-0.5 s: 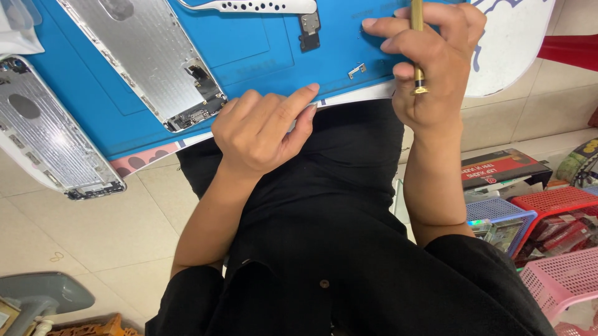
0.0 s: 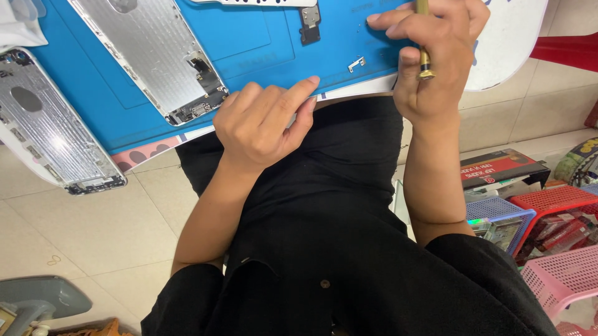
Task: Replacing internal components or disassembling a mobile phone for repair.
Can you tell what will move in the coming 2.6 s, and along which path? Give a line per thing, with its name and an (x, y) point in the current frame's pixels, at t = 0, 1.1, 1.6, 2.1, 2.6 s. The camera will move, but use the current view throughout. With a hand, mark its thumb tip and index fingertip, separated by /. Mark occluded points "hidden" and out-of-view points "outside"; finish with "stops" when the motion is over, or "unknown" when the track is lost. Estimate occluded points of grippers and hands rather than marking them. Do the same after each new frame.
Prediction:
gold precision screwdriver: (423, 30) (437, 49) (440, 89) (371, 182) (359, 193)
left hand: (306, 92)/(313, 77) (306, 93)/(311, 82) (307, 141)/(298, 131) (305, 213)/(282, 188) (295, 209)/(280, 206)
right hand: (401, 47)/(389, 33) (449, 64)/(413, 37) (433, 90)/(435, 74) (364, 186)/(362, 171) (348, 198)/(343, 183)

